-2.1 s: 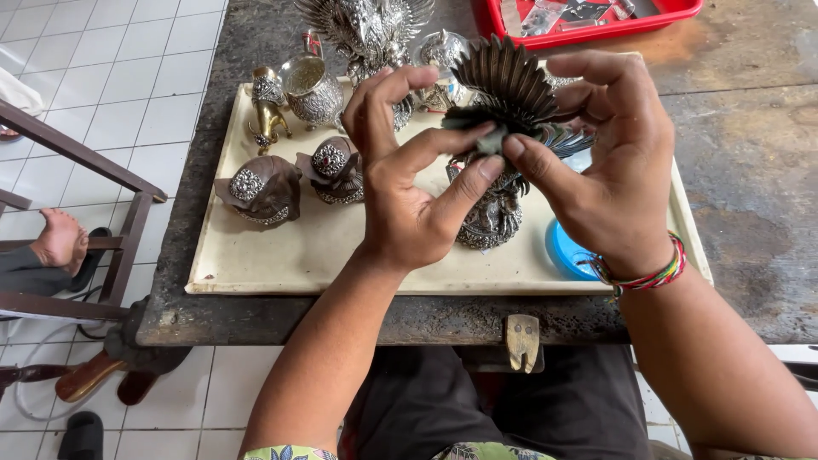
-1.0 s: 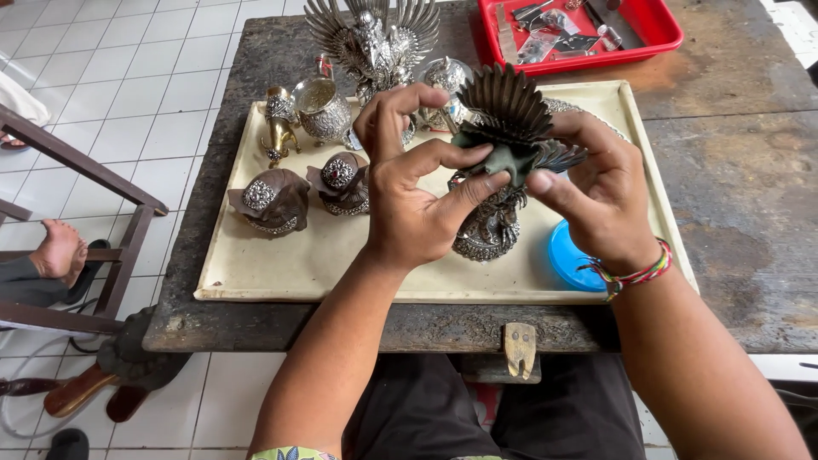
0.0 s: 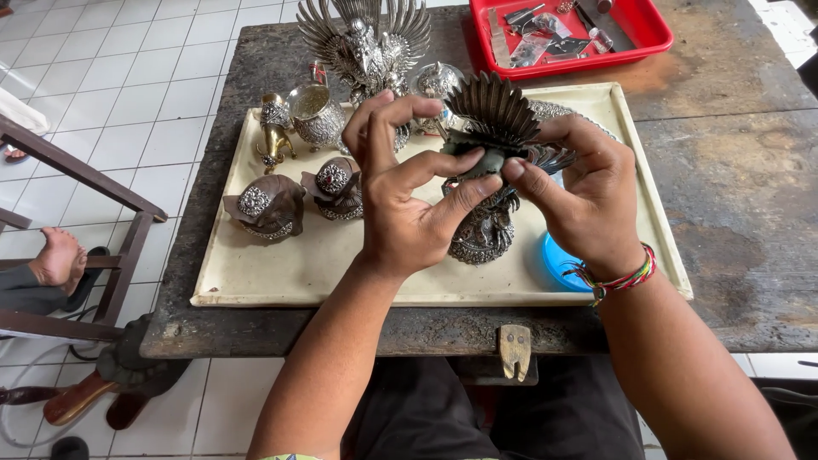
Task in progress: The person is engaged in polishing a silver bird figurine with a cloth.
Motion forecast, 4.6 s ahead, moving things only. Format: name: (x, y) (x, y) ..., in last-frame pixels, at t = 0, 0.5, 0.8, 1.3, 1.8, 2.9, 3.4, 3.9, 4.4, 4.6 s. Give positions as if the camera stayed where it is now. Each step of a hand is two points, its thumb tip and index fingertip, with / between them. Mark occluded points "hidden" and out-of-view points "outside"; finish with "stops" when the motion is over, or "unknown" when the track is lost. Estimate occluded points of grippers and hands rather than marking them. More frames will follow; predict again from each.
green polishing cloth: (481, 157) (490, 159) (487, 160) (479, 156) (465, 151) (477, 149) (479, 146) (482, 144) (482, 149) (465, 138)
left hand: (493, 175)/(479, 161) (494, 180)/(498, 146) (492, 182)/(496, 145) (496, 184)/(473, 168) (473, 172)/(453, 183) (471, 152)/(469, 138) (471, 151)/(466, 140) (469, 155)/(467, 137) (479, 145)/(463, 155) (483, 144)/(468, 155)
right hand: (509, 161)/(526, 143) (507, 163)/(527, 143) (505, 161)/(529, 145) (502, 170)/(526, 146) (492, 165)/(521, 138) (489, 177)/(516, 146) (491, 175)/(518, 143) (493, 171)/(518, 142) stops

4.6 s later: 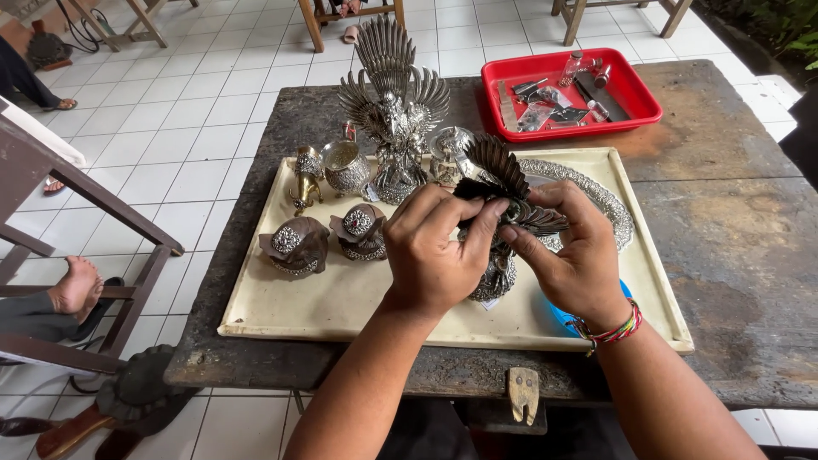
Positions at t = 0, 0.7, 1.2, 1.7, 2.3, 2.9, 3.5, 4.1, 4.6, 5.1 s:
green polishing cloth: (479, 194) (490, 202) (492, 202) (489, 204) (486, 197) (492, 204) (488, 194) (488, 198) (492, 200) (494, 206)
left hand: (495, 200)/(481, 209) (490, 204)/(498, 196) (481, 205)/(486, 195) (487, 205)/(498, 198) (490, 199)/(487, 195) (485, 203)/(492, 196) (493, 219)/(493, 207) (491, 197)/(485, 200) (491, 204)/(491, 198) (487, 200)/(507, 195)

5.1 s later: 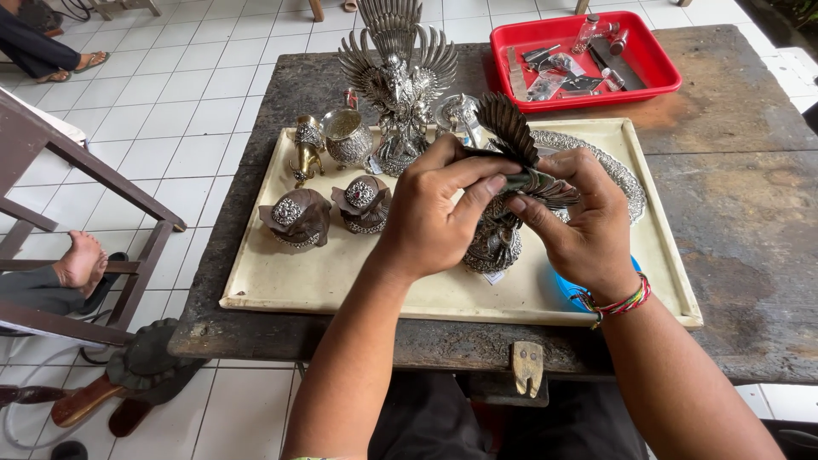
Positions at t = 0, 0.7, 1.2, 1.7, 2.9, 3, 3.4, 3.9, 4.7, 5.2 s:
tarnished silver bird figurine: (509, 187) (508, 186) (511, 185) (509, 183) (498, 192) (497, 195) (492, 195) stops
green polishing cloth: (506, 176) (510, 177) (511, 169) (510, 168) (484, 178) (492, 186) (501, 191) (484, 192) (479, 193) (479, 180)
left hand: (498, 170)/(520, 165) (497, 170)/(517, 170) (505, 169)/(501, 171) (503, 163)/(501, 167) (498, 180)/(491, 179) (478, 190)/(489, 179) (494, 191)/(503, 188) (471, 224)/(501, 184) (483, 224)/(495, 192) (479, 222)/(495, 188)
right hand: (515, 196)/(541, 170) (513, 195)/(539, 170) (513, 194)/(538, 169) (514, 193)/(540, 170) (502, 221)/(506, 156) (506, 224)/(511, 168) (494, 219)/(499, 184) (488, 229)/(495, 171) stops

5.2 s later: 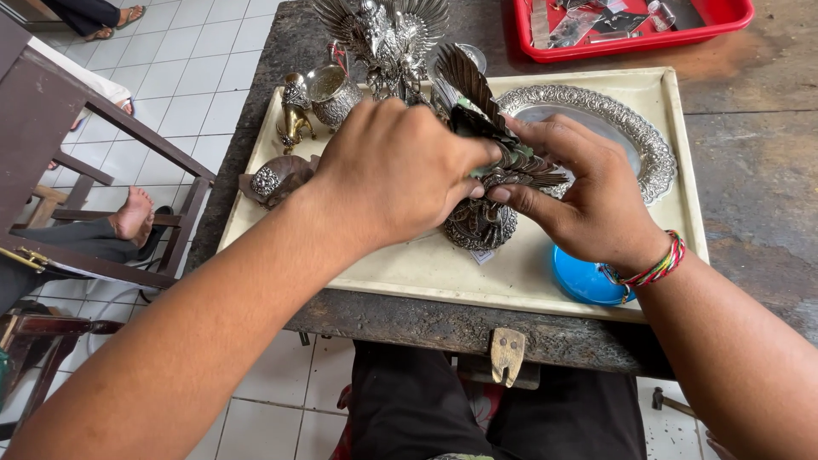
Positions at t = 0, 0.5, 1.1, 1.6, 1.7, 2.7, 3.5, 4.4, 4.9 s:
green polishing cloth: (483, 138) (477, 132) (475, 157) (473, 182) (474, 181) hidden (450, 159) (444, 140) (470, 144)
left hand: (480, 188)/(503, 147) (467, 184)/(491, 167) (459, 177)/(473, 172) (407, 217)/(463, 191) (403, 212)/(490, 167) (427, 217)/(482, 165) (391, 191)/(490, 147) (458, 238)/(491, 125) (468, 226)/(480, 164)

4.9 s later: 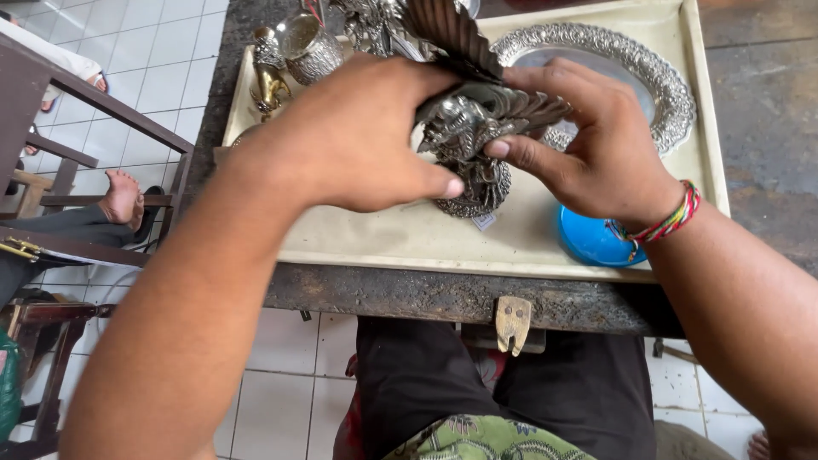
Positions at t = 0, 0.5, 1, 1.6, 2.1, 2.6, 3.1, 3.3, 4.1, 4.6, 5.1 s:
tarnished silver bird figurine: (476, 118) (482, 112) (482, 98) (489, 100) (493, 100) (500, 95) (504, 97) (505, 93) (507, 90) (507, 93) (502, 95)
green polishing cloth: (458, 97) (445, 115) (433, 98) (461, 108) (470, 107) (473, 85) (466, 96) (474, 93) (484, 89) (473, 90) (476, 91)
left hand: (458, 191)/(470, 120) (464, 156)/(460, 87) (470, 152)/(450, 107) (441, 96)/(459, 67) (457, 86)/(464, 66) (467, 73)/(466, 58) (476, 72)/(468, 73) (457, 89)/(468, 56) (480, 55)/(475, 72) (473, 66)/(469, 62) (469, 75)/(458, 71)
right hand: (488, 151)/(501, 78) (493, 150)/(506, 77) (494, 147)/(507, 76) (501, 146)/(517, 79) (510, 147)/(523, 79) (516, 135)/(537, 71) (521, 138)/(542, 76) (524, 133)/(542, 72) (518, 128)/(533, 68) (525, 125)/(539, 71) (522, 123)/(531, 73)

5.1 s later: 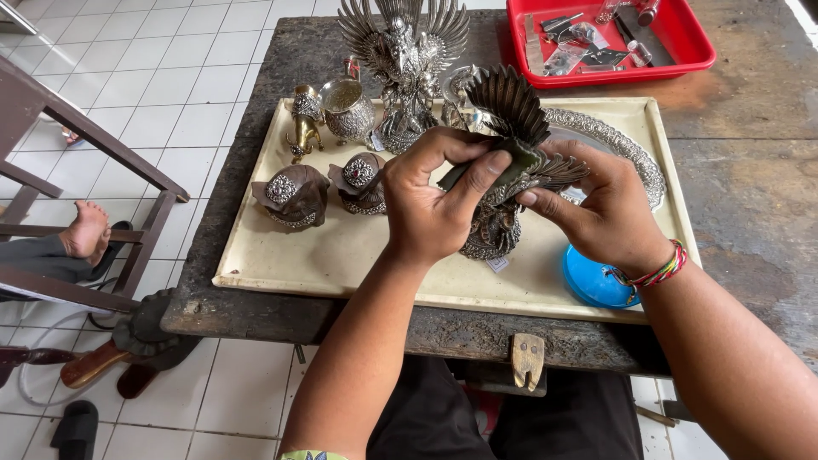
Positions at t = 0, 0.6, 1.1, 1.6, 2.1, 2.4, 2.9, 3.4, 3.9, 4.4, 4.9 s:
green polishing cloth: (501, 167) (495, 167) (497, 168) (491, 172) (493, 171) (488, 162) (481, 169) (465, 171) (441, 208) (454, 187) (408, 164)
left hand: (497, 156)/(486, 151) (491, 159)/(494, 157) (493, 165)/(502, 155) (485, 158)/(500, 150) (477, 164)/(492, 143) (500, 178)/(485, 146) (483, 187)/(480, 147) (475, 181)/(454, 190) (454, 202)/(442, 214) (480, 178)/(466, 192) (430, 165)/(432, 173)

